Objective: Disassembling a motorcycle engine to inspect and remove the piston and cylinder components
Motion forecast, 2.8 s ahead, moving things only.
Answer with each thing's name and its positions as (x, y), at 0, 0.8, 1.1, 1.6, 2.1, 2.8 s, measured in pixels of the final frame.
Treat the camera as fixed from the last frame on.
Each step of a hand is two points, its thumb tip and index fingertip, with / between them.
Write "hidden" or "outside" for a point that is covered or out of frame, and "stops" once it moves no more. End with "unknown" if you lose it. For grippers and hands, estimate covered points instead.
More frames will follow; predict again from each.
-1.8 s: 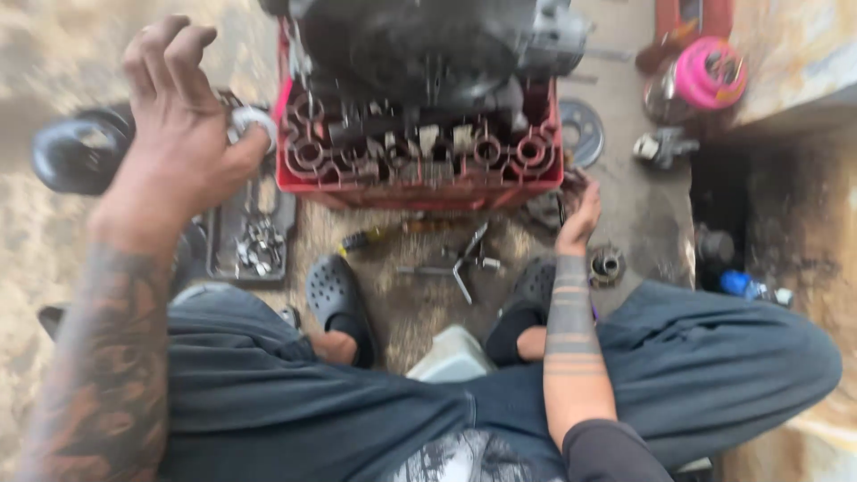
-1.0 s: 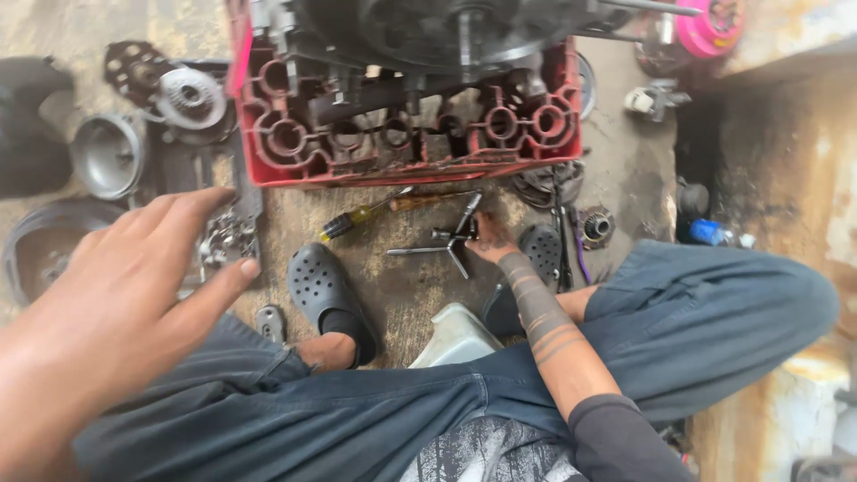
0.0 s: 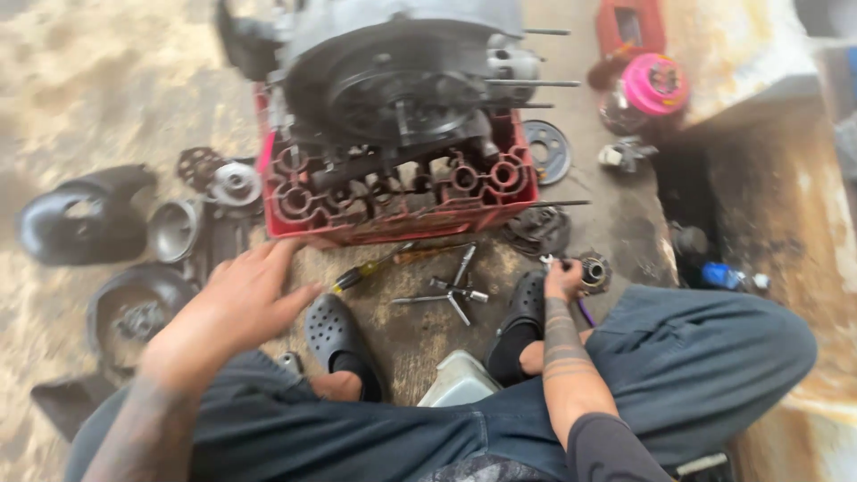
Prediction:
black T-handle socket wrench: (556, 241) (516, 289) (637, 348) outside (855, 243) (831, 269)
screwdriver with dark and amber handle: hidden hidden hidden (548, 154) (530, 154) (578, 221)
left hand: (320, 288)/(309, 247) (488, 186)/(500, 195) (493, 215)/(487, 211) (550, 262)/(558, 238) (549, 187)/(546, 169) (605, 210)/(599, 187)
right hand: (558, 260)/(561, 260) (493, 275)/(488, 273) (660, 284)/(575, 279) outside outside outside

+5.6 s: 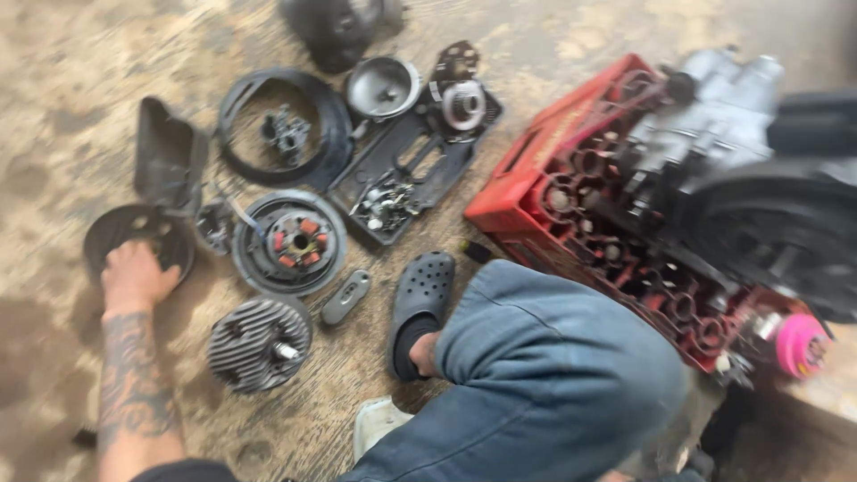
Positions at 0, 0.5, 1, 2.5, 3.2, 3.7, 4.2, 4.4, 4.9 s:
black T-handle socket wrench: hidden outside outside (760, 441) (770, 433) (795, 432) outside (793, 429) (760, 416)
round dark metal plate with holes: (139, 246) (260, 399) stops
left hand: (177, 268)/(148, 251) (365, 294)/(368, 254) (777, 437)/(733, 415) (839, 402)/(826, 333) outside outside outside outside outside

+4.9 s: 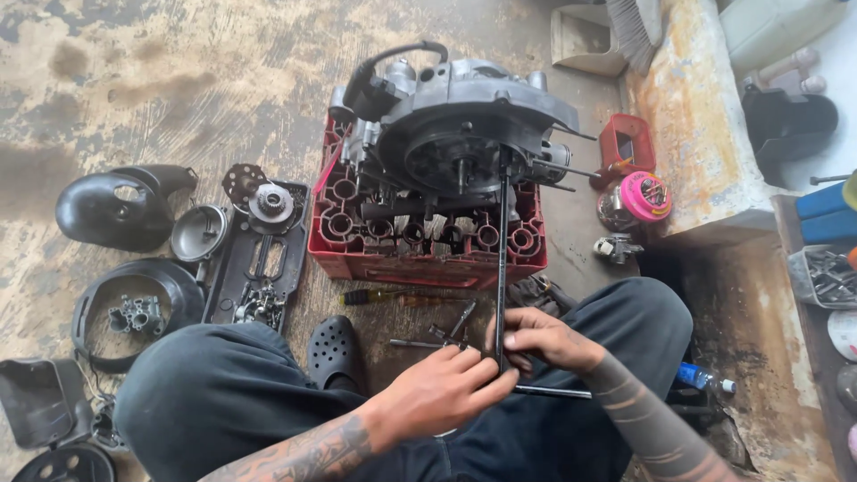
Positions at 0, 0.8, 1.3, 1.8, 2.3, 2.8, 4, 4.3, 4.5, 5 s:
left hand: (491, 392)/(503, 382) (498, 391)/(520, 377) (510, 378)/(505, 377) (524, 378)/(519, 380) (524, 387)/(493, 370) (531, 441)/(513, 394) (485, 415)/(487, 386) (458, 404)/(466, 382) (484, 389)/(475, 378) (472, 404)/(465, 393)
right hand: (504, 343)/(490, 345) (503, 289)/(488, 291) (501, 292)/(480, 290) (512, 300)/(496, 305) (493, 306)/(486, 306) (483, 302)/(486, 302) (495, 290)/(488, 301) (488, 292)/(486, 300) (493, 295)/(487, 302) (528, 413)/(525, 401)

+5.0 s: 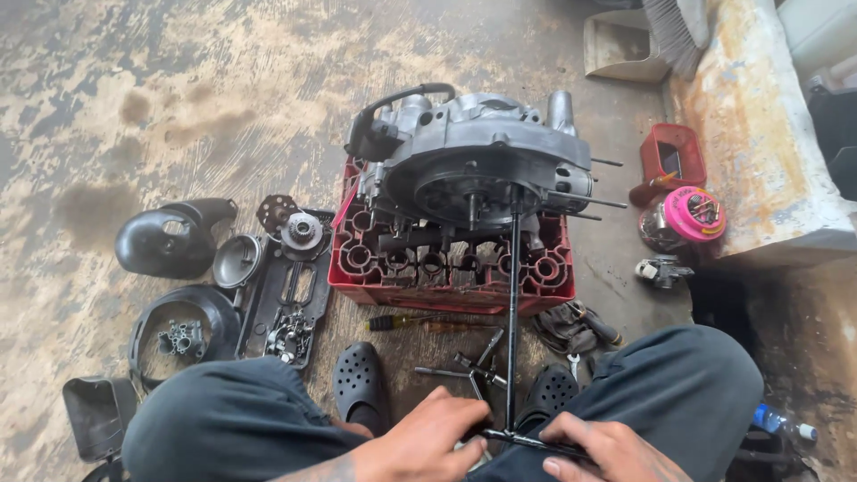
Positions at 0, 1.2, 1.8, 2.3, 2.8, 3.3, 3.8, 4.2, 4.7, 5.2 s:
left hand: (485, 448)/(479, 434) (503, 352)/(509, 344) (509, 352)/(521, 341) (520, 333)/(513, 320) (522, 325)/(524, 323) (529, 323)/(531, 316) (532, 337)/(531, 320) (526, 332)/(531, 320) (529, 331)/(535, 324) (531, 314)/(530, 292)
right hand: (546, 462)/(545, 447) (530, 391)/(513, 358) (503, 421)/(473, 419) (496, 421)/(484, 417) (526, 439)/(501, 425) (574, 447)/(514, 413) (492, 432)/(507, 383) (531, 433)/(521, 369) (535, 377)/(498, 444) (489, 377)/(515, 380)

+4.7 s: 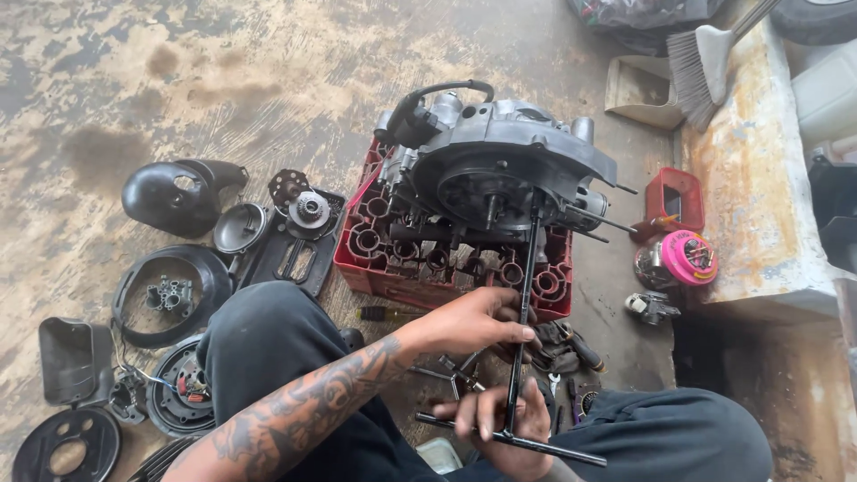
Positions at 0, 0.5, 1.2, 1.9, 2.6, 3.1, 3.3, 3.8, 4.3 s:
left hand: (534, 333)/(539, 328) (537, 318)/(536, 299) (527, 299)/(531, 267) (544, 309)/(521, 264) (529, 300)/(541, 287) (543, 307)/(518, 270) (540, 308)/(539, 292) (530, 314)/(542, 322) (534, 316)/(552, 322)
right hand: (531, 379)/(488, 438) (485, 375)/(508, 382) (519, 438)/(465, 404) (467, 434)/(516, 387) (484, 455)/(464, 421) (486, 466)/(510, 429) (481, 433)/(520, 450) (535, 400)/(520, 380) (496, 424)/(501, 429)

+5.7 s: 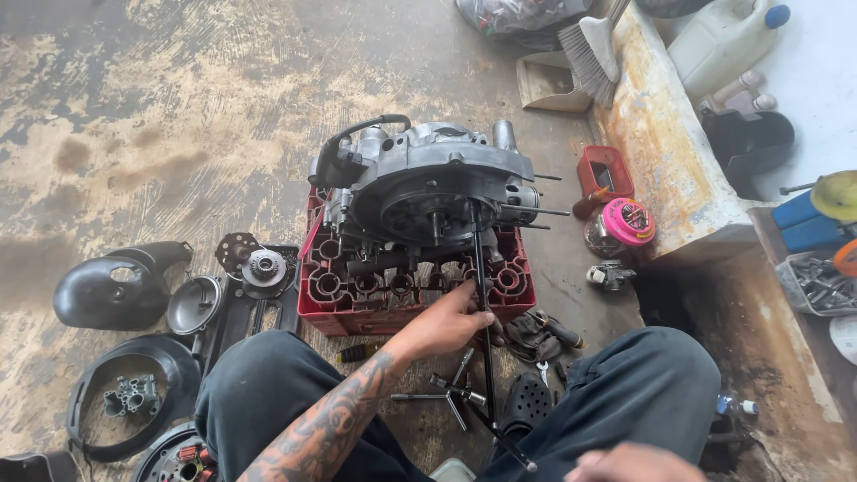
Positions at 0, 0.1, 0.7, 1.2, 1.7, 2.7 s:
black T-handle socket wrench: (485, 317) (487, 316) (491, 326) (485, 341) (471, 346) (410, 334)
left hand: (493, 315)/(496, 290) (491, 313)/(497, 291) (498, 325)/(509, 301) (472, 288)/(468, 278) (471, 300)/(454, 280) (410, 284)/(394, 256)
right hand: (583, 455)/(567, 445) (597, 385)/(587, 372) (494, 412)/(483, 401) (502, 413)/(493, 414) (478, 403)/(463, 410) (419, 374)/(396, 385)

